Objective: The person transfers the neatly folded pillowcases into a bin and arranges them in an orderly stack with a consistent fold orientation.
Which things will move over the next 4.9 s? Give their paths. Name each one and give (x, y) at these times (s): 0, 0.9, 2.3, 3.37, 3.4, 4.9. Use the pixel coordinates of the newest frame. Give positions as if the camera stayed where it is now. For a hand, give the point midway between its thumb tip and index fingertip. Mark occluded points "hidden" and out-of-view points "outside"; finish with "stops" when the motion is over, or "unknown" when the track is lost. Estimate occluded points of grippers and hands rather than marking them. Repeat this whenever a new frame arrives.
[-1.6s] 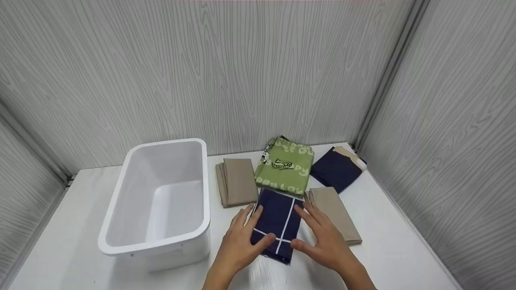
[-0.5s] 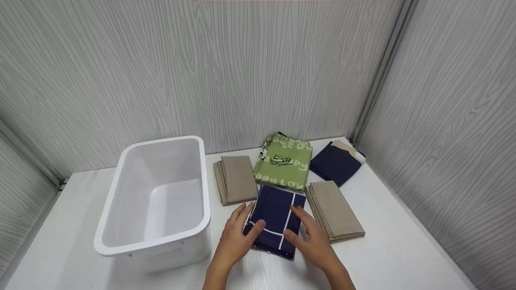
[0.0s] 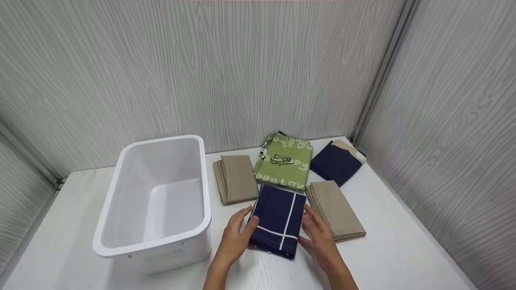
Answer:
navy pillowcase with white stripes: (277, 222) (282, 230) (285, 234) (286, 210) (286, 209) (247, 192)
left hand: (250, 208) (251, 212) (260, 218) (260, 196) (260, 195) (217, 178)
right hand: (302, 207) (309, 209) (301, 217) (304, 194) (304, 194) (271, 175)

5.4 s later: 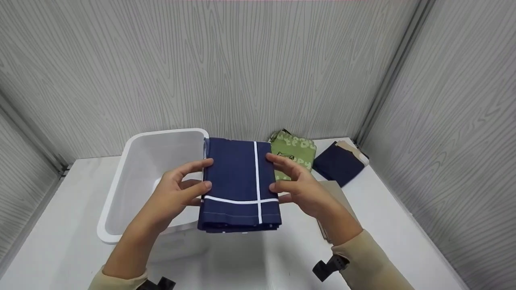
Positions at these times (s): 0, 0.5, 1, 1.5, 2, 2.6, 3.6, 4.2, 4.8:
navy pillowcase with white stripes: (239, 184) (224, 185) (209, 182) (197, 181) (190, 179) (179, 179) (169, 179) stops
left hand: (210, 170) (193, 169) (178, 167) (166, 166) (159, 165) (150, 166) (141, 168) (139, 172) (141, 173)
right hand: (265, 168) (250, 166) (236, 164) (225, 162) (219, 161) (207, 160) (196, 161) (192, 163) (190, 164)

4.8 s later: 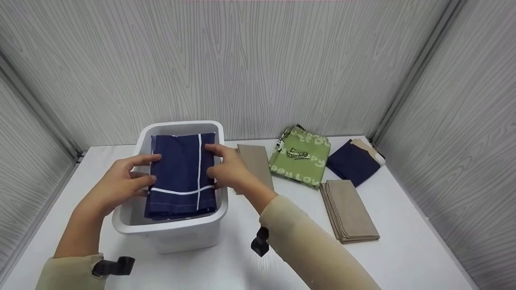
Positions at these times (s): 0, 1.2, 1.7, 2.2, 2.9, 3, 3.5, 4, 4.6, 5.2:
navy pillowcase with white stripes: (182, 175) (176, 178) (176, 179) (175, 178) (175, 176) (175, 175) (196, 199) stops
left hand: (155, 164) (150, 166) (149, 166) (149, 167) (150, 164) (150, 164) (152, 160) (163, 158) (216, 162) (265, 181)
right hand: (205, 157) (201, 157) (200, 158) (201, 158) (201, 158) (201, 157) (209, 152) (228, 148) (268, 152) (304, 164)

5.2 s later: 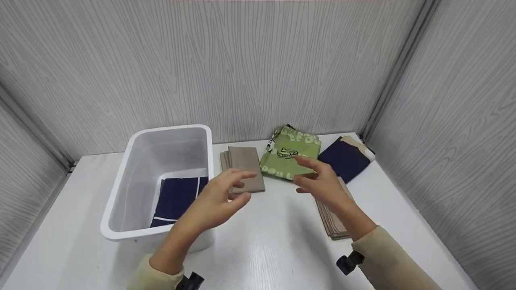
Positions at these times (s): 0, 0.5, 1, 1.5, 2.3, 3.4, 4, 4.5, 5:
left hand: (250, 181) (279, 196) (286, 202) (292, 210) (301, 216) (315, 207) (312, 203) stops
right hand: (290, 164) (314, 170) (336, 177) (348, 185) (357, 196) (359, 205) (355, 208) (352, 208) (350, 207)

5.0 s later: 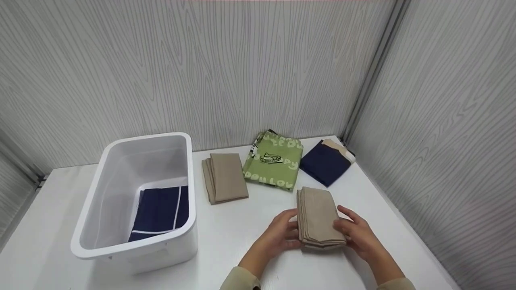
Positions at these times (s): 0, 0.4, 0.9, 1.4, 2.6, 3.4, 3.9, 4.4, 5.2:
folded beige pillowcase: (319, 217) (318, 219) (318, 223) (318, 227) (314, 222) (307, 217) (306, 214) (305, 213) (301, 213)
left hand: (295, 206) (297, 204) (297, 202) (299, 204) (299, 210) (292, 206) (291, 202) (289, 202) (284, 200)
right hand: (332, 209) (330, 210) (326, 211) (325, 213) (321, 211) (316, 207) (314, 203) (313, 203) (310, 201)

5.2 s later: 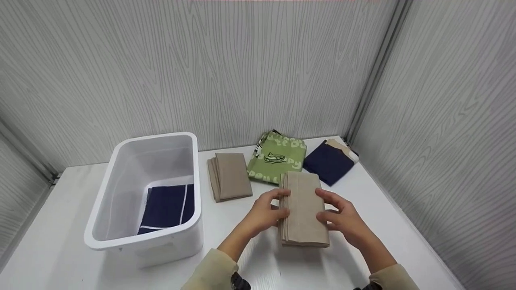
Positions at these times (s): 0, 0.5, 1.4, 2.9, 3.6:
folded beige pillowcase: (303, 209) (294, 204) (287, 203) (272, 192) (259, 187)
left hand: (287, 198) (276, 194) (269, 194) (254, 184) (239, 178)
right hand: (312, 199) (302, 193) (296, 191) (284, 181) (271, 175)

